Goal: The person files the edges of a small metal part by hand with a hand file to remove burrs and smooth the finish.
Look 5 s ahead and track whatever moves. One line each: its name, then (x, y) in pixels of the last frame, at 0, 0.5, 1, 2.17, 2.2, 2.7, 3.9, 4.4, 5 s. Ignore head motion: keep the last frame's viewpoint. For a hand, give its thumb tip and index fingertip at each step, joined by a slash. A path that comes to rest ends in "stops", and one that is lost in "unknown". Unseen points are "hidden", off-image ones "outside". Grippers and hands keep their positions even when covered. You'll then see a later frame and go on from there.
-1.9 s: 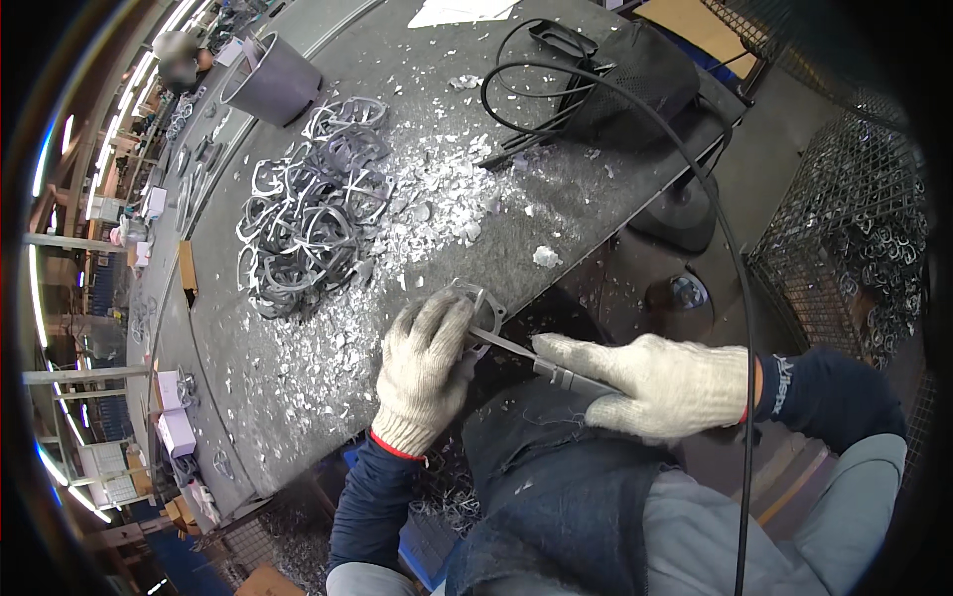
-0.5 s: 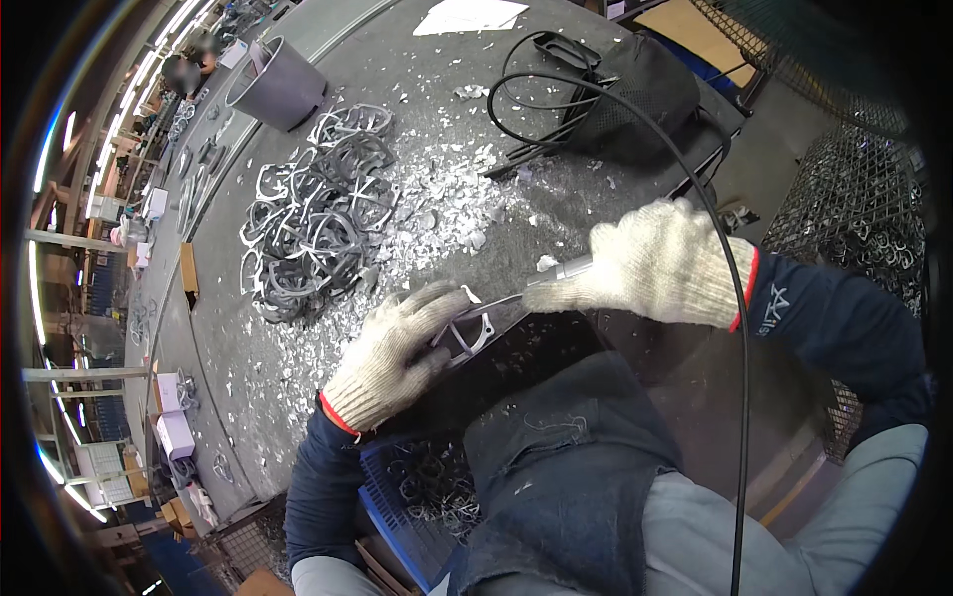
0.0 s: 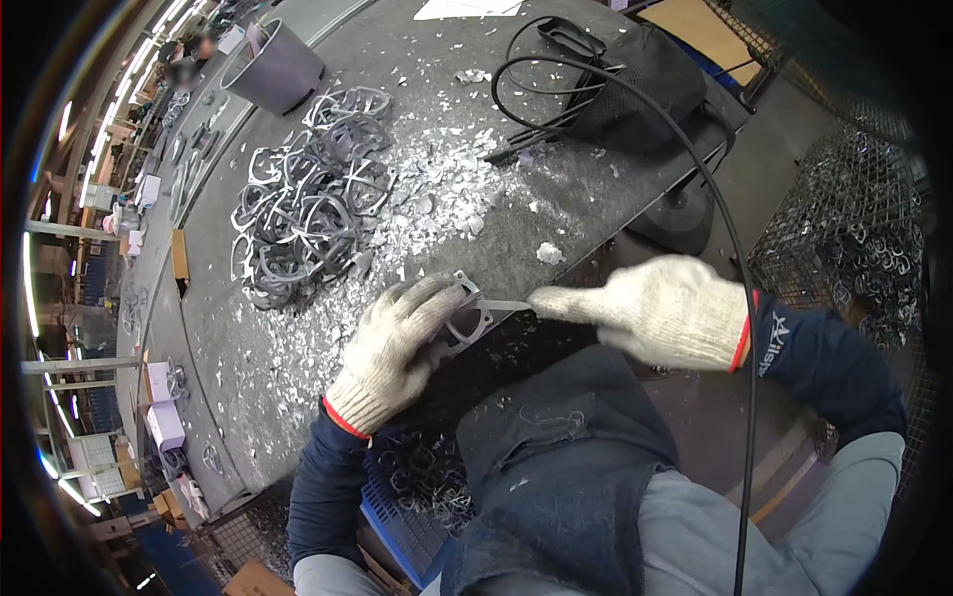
metal file with silver handle: (557, 305) (554, 363) (561, 357) (561, 315) (562, 317) (557, 362) (545, 244) (549, 225) (558, 250)
left hand: (432, 352)/(459, 292) (439, 347)/(452, 285) (440, 337)/(447, 274) (437, 344)/(444, 283) (437, 343)/(443, 282) (444, 339)/(444, 281) (460, 345)/(461, 280) (461, 346)/(462, 276) (458, 346)/(469, 277)
right hand: (608, 326)/(543, 302) (582, 406)/(542, 332) (571, 390)/(542, 324) (623, 324)/(554, 300) (622, 334)/(552, 304) (581, 400)/(539, 337) (568, 275)/(542, 253) (577, 247)/(534, 242) (617, 242)/(528, 238)

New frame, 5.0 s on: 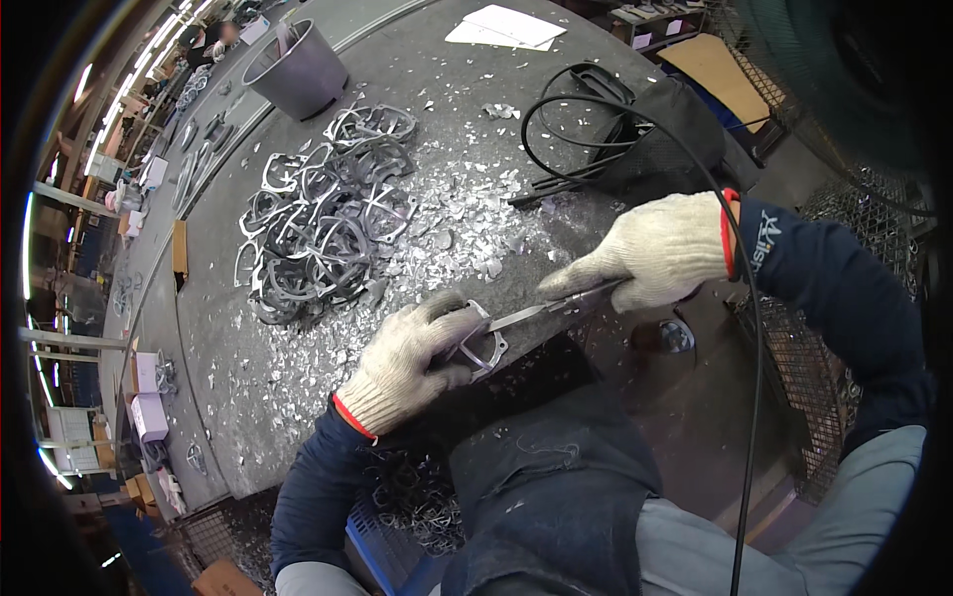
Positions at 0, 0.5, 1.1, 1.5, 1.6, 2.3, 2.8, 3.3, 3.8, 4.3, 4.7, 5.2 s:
metal file with silver handle: (572, 299) (571, 302) (575, 358) (618, 339) (624, 336) (537, 397) (532, 403) (530, 385) (533, 402) (526, 438) (541, 358) (531, 427)
domed cast metal frame: (474, 338) (474, 341) (469, 341) (470, 340) (472, 338) (450, 367) (447, 371) (422, 383) (422, 370) (428, 369) (429, 380) (440, 362)
left hand: (464, 381)/(481, 317) (461, 380)/(484, 322) (459, 374)/(470, 291) (467, 368)/(444, 297) (470, 370)/(463, 305) (462, 354)/(454, 338) (458, 360)/(448, 340) (444, 367)/(458, 353) (479, 373)/(455, 351) (471, 372)/(468, 352) (476, 396)/(465, 365) (427, 352)/(459, 359)
right hand: (628, 296)/(544, 286) (624, 301)/(554, 287) (629, 372)/(569, 332) (658, 388)/(619, 320) (649, 394)/(625, 322) (569, 446)/(544, 381) (561, 454)/(543, 374) (565, 440)/(538, 359) (557, 451)/(529, 382) (561, 474)/(521, 407) (568, 406)/(540, 359) (556, 468)/(526, 400)

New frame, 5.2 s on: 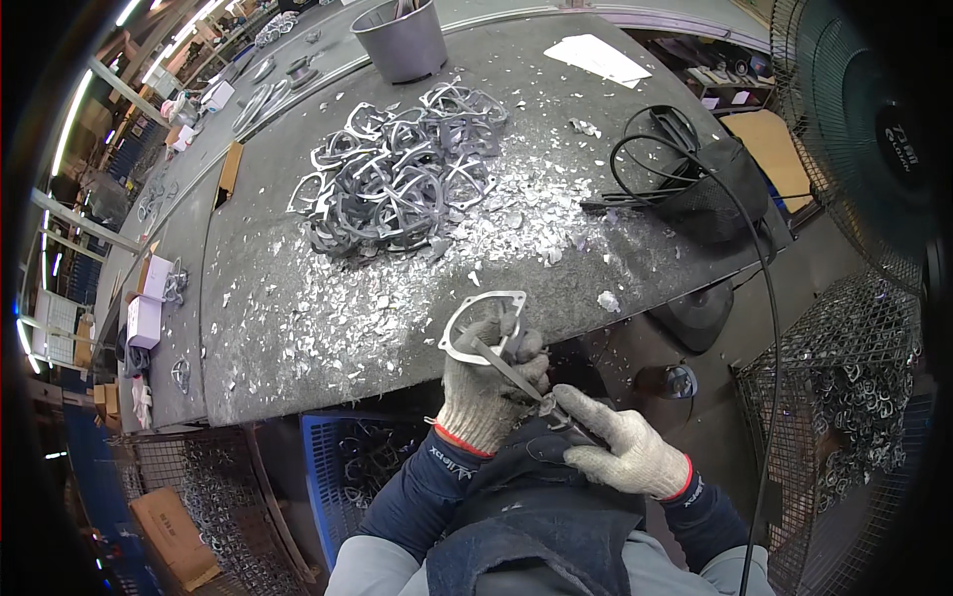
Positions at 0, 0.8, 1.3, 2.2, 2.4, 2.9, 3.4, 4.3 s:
metal file with silver handle: (552, 411) (601, 403) (598, 392) (581, 395) (574, 402) (580, 406) (580, 405) (551, 430)
domed cast metal frame: (484, 328) (518, 344) (524, 369) (505, 374) (504, 374) (496, 376) (482, 375) (464, 384)
left hand: (473, 316)/(503, 329) (501, 330)/(518, 343) (511, 363)/(523, 381) (496, 374)/(498, 379) (494, 377)/(496, 381) (487, 361)/(490, 370) (487, 352)/(477, 359) (473, 363)/(466, 349)
right hand: (566, 457)/(554, 385) (646, 422)/(603, 400) (653, 410)/(598, 389) (628, 419)/(578, 393) (619, 431)/(574, 398) (608, 449)/(576, 388) (590, 466)/(577, 393) (572, 483)/(559, 408)

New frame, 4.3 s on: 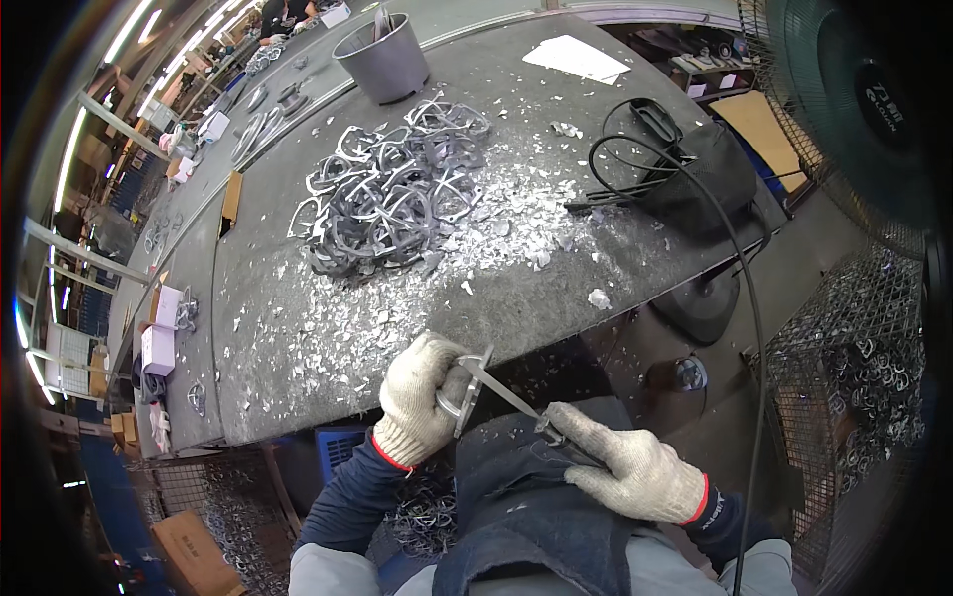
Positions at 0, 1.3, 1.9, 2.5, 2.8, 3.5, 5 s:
metal file with silver handle: (551, 429) (572, 398) (584, 399) (582, 399) (582, 397) (582, 395) (593, 391)
domed cast metal frame: (465, 390) (482, 335) (482, 340) (484, 337) (483, 337) (482, 333) (403, 310)
left hand: (470, 369)/(463, 356) (450, 349)/(467, 295) (454, 371)/(436, 313) (459, 363)/(459, 314) (452, 364)/(458, 309) (442, 349)/(455, 315) (396, 321)/(412, 319)
right hand: (574, 481)/(557, 408) (581, 445)/(583, 378) (587, 444)/(601, 373) (586, 443)/(599, 368) (588, 441)/(601, 367) (584, 439)/(600, 367) (593, 435)/(608, 369)

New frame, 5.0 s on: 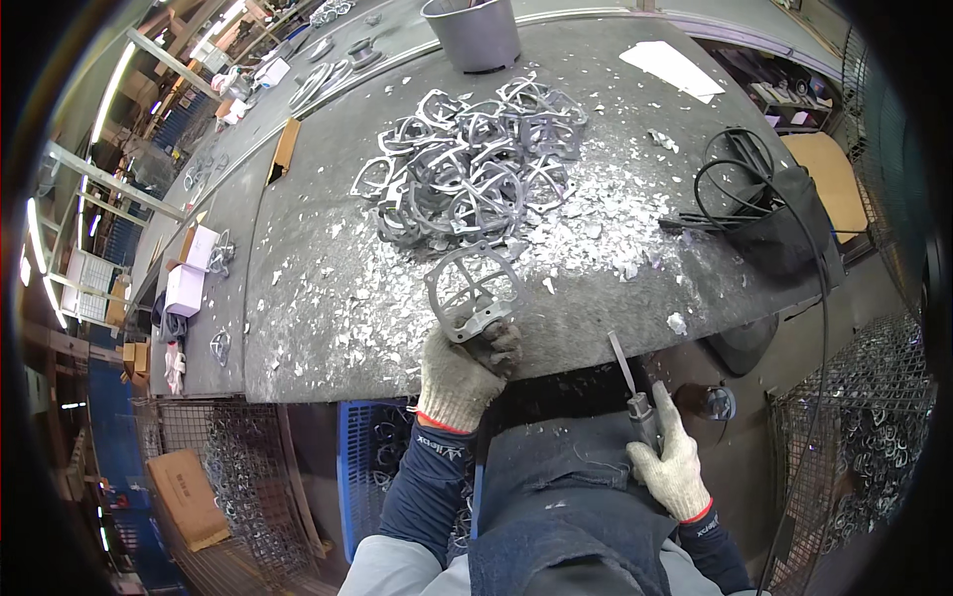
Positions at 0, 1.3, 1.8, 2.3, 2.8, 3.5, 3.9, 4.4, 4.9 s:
metal file with silver handle: (640, 408) (589, 424) (579, 442) (596, 416) (583, 437) (604, 428) (660, 407) (652, 409) (659, 396)
domed cast metal frame: (474, 295) (540, 363) (553, 369) (550, 370) (450, 384) hidden hidden hidden hidden
domed cast metal frame: (545, 185) (545, 185) (545, 185) (545, 185) (545, 185) (545, 185) (581, 218) (573, 330) (571, 341)
left hand: (462, 305)/(481, 306) (514, 352)/(529, 346) (521, 349)/(534, 339) (517, 355)/(528, 341) (415, 390)/(424, 378) (509, 224)/(508, 188) (561, 209)/(584, 179) (554, 360)/(579, 297) (546, 372)/(577, 306)
right hand: (633, 453)/(658, 389) (606, 472)/(595, 400) (595, 486)/(582, 415) (596, 461)/(601, 392) (593, 476)/(596, 404) (601, 470)/(613, 403) (653, 453)/(668, 393) (662, 455)/(662, 388) (684, 444)/(660, 382)

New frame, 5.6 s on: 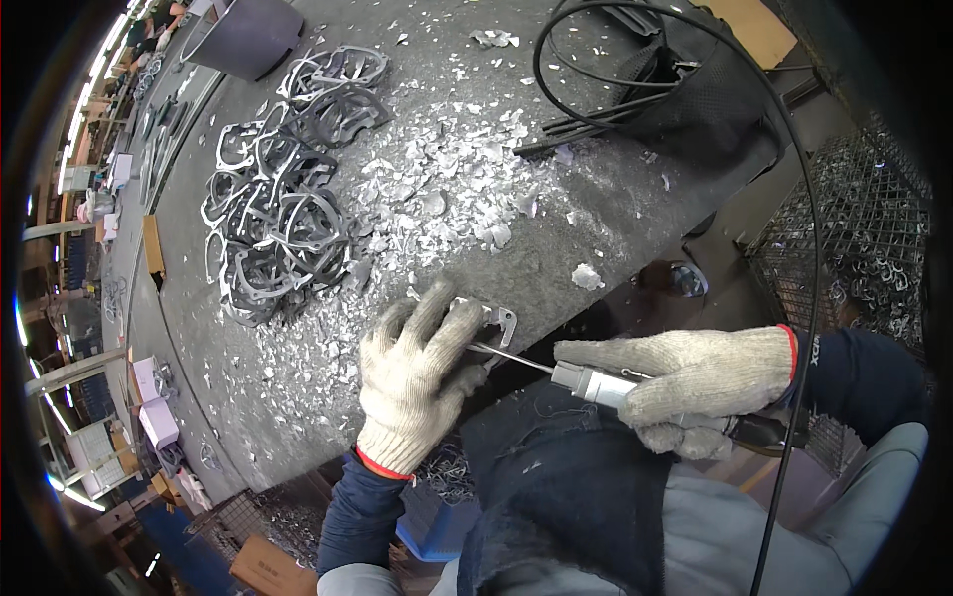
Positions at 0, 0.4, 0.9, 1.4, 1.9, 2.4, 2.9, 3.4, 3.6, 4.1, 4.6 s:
metal file with silver handle: (590, 384) (602, 387) (602, 348) (591, 370) (588, 378) (609, 362) (600, 362) (616, 386) (627, 391) (613, 402) (609, 356)
domed cast metal frame: (482, 334) (486, 334) (487, 328) (492, 326) (484, 335) (459, 346) (459, 360) (469, 370) (473, 370) (473, 370) (469, 355)
left hand: (468, 382)/(468, 311) (473, 381)/(471, 305) (474, 370)/(477, 298) (481, 363)/(482, 295) (454, 335)/(467, 285) (456, 341)/(477, 308) (462, 358)/(485, 326) (473, 369)/(491, 337) (474, 369)/(495, 337) (475, 367)/(496, 335) (469, 357)/(493, 325)
right hand: (625, 418)/(577, 354) (637, 427)/(594, 355) (647, 401)/(592, 302) (629, 422)/(587, 324) (630, 422)/(577, 333) (663, 390)/(602, 351) (669, 368)/(590, 356) (686, 424)/(613, 351) (686, 437)/(620, 358) (659, 427)/(585, 364) (661, 387)/(605, 356)

